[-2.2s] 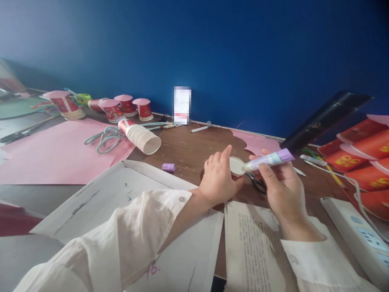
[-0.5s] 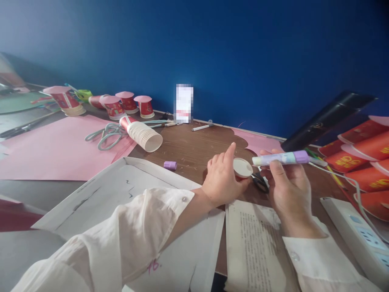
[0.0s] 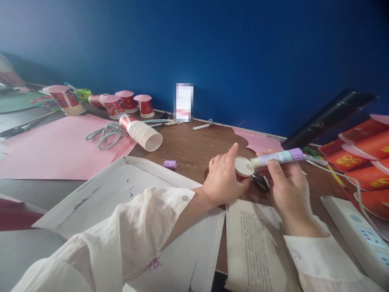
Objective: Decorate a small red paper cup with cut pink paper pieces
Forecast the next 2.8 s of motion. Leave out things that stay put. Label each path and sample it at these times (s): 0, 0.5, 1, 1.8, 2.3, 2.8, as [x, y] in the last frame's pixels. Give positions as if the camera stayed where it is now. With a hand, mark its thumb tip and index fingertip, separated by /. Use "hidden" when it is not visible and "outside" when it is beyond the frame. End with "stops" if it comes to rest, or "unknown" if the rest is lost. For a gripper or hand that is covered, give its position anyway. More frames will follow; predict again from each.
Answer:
left hand: [248, 178]/[238, 143] [253, 180]/[232, 141] [254, 182]/[230, 141] stops

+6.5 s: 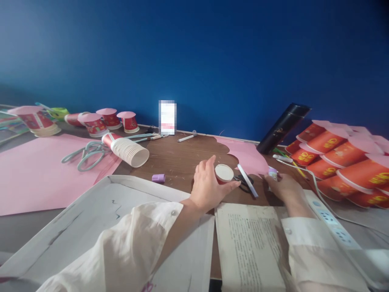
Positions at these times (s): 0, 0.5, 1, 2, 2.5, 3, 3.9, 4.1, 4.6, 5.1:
small red paper cup: [223, 176] [223, 177] [223, 177] [221, 174] [222, 173] [215, 166] [190, 144] [192, 145] [190, 144] [200, 150]
white marker with blue end: [247, 180] [247, 180] [247, 180] [251, 167] [268, 169] [289, 171] stops
black scissors: [244, 182] [244, 182] [244, 182] [251, 177] hidden hidden [282, 173] stops
pink paper sheet with scalloped cut edge: [247, 155] [247, 155] [247, 155] [247, 155] [247, 155] [240, 154] [232, 153] [214, 173] [215, 179] [218, 177]
left hand: [238, 181]/[214, 157] [236, 185]/[215, 158] [231, 186]/[210, 156] [225, 184]/[206, 158] [225, 183]/[207, 158] [220, 175]/[201, 152] [198, 150]/[175, 132] [198, 149]/[177, 130] [199, 150]/[178, 132] [209, 157]/[190, 139]
right hand: [263, 174]/[270, 179] [266, 174]/[272, 178] [267, 170]/[279, 164] [250, 175]/[254, 166] unknown

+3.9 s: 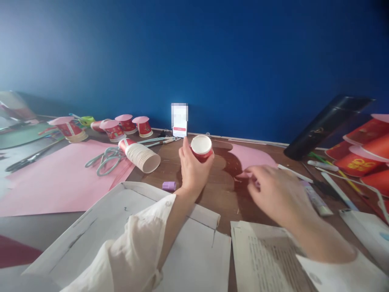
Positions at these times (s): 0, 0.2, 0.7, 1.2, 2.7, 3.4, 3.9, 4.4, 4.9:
small red paper cup: [202, 150] [204, 152] [203, 150] [213, 156] [240, 188] [240, 188] [223, 169] stops
pink paper sheet with scalloped cut edge: [252, 161] [230, 184] [231, 188] [235, 188] [229, 176] [232, 184] stops
left hand: [212, 156]/[186, 137] [212, 156]/[188, 135] [213, 156]/[189, 137] [224, 165]/[203, 144] [244, 205]/[232, 161] [245, 207]/[230, 159] [232, 181]/[210, 148] [231, 173]/[205, 149] [229, 175]/[207, 146]
right hand: [255, 179]/[248, 175] [233, 190]/[229, 182] [244, 184]/[249, 171] [243, 163]/[241, 160] [213, 155]/[219, 155] unknown

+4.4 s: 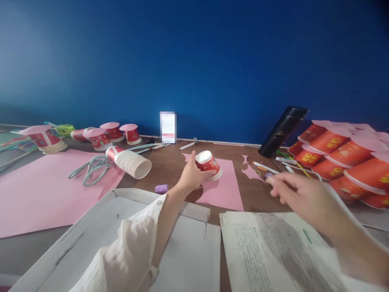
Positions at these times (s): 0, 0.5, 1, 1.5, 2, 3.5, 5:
small red paper cup: [207, 165] [208, 166] [212, 170] [215, 175] [218, 177] [218, 182] [219, 182]
left hand: [216, 171]/[193, 151] [215, 173]/[194, 149] [222, 180]/[203, 150] [222, 186]/[209, 153] [223, 189]/[212, 155] [225, 196]/[216, 159] [224, 195]/[218, 159]
right hand: [274, 169]/[273, 177] [304, 161]/[297, 162] [225, 202]/[224, 182] [228, 191]/[228, 179] [233, 185]/[232, 178] [284, 154]/[279, 155] unknown

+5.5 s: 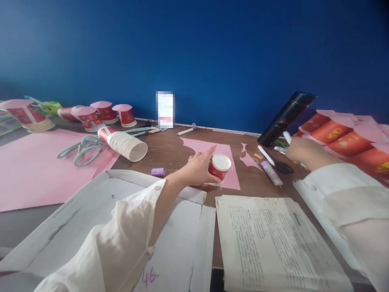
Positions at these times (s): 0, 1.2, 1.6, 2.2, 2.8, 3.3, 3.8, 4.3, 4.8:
white marker with blue end: [288, 138] [272, 147] [261, 156] [284, 149] [270, 152] [272, 155] [266, 158] [241, 180] [231, 189]
small blue marker cap: hidden [243, 153] [229, 160] hidden hidden [182, 160] stops
left hand: [223, 181]/[217, 146] [232, 160]/[228, 150] [238, 162]/[222, 165] [195, 140]/[189, 149] [223, 160]/[209, 131] [228, 178]/[214, 151] [225, 177]/[215, 158] stops
right hand: [284, 147]/[288, 145] [266, 146]/[261, 141] [248, 155]/[243, 154] [288, 139]/[275, 151] [264, 147]/[255, 151] [261, 150]/[254, 155] [252, 155]/[249, 158] [226, 183]/[223, 185] [220, 192]/[211, 185]

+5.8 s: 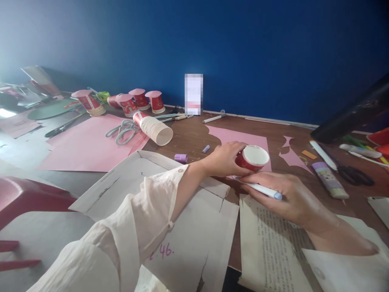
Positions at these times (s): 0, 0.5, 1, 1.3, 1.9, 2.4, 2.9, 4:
white marker with blue end: [260, 189] [266, 189] [274, 186] [277, 185] [286, 183] [292, 179] [290, 179] [288, 178]
left hand: [257, 172]/[250, 152] [252, 173]/[248, 154] [254, 174]/[247, 152] [254, 174]/[247, 152] [255, 174]/[247, 151] [256, 175]/[247, 152] [260, 179]/[252, 140] [264, 170]/[257, 164]
right hand: [248, 188]/[239, 182] [251, 188]/[243, 182] [255, 186]/[248, 183] [257, 185]/[250, 182] [265, 183]/[260, 183] [268, 179]/[266, 180] stops

